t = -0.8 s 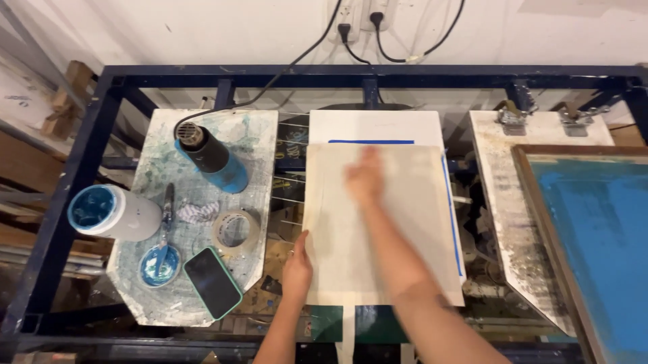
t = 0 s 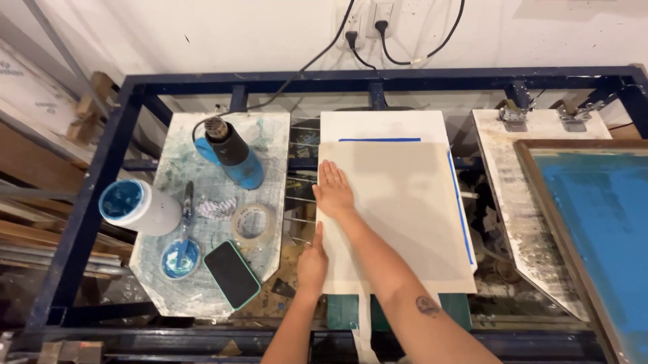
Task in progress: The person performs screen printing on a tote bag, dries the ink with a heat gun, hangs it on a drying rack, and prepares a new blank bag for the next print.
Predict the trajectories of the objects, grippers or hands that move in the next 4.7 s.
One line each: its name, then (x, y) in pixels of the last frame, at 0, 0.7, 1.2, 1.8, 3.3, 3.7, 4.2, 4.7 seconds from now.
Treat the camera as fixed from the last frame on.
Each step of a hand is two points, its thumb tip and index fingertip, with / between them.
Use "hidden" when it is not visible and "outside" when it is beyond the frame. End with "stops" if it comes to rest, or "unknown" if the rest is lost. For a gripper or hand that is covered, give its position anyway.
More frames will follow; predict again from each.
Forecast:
wooden screen printing frame with blue mesh: (607, 238) (607, 238) (607, 238) (607, 238) (581, 253) (578, 251) (573, 255) (574, 255)
metal squeegee with blue ink: hidden outside outside outside outside outside (636, 191) (632, 166)
left hand: (319, 247)/(319, 225) (316, 248)/(318, 225) (317, 251)/(317, 226) (317, 249)/(319, 227) (577, 281)/(547, 276) (593, 320)/(549, 303) (573, 323)/(555, 330) (573, 321)/(553, 326)
right hand: (313, 187)/(322, 166) (399, 207)/(418, 189) (341, 246)/(350, 221) (438, 263)/(453, 243) outside outside (635, 192)/(636, 186) (621, 179)/(626, 161)

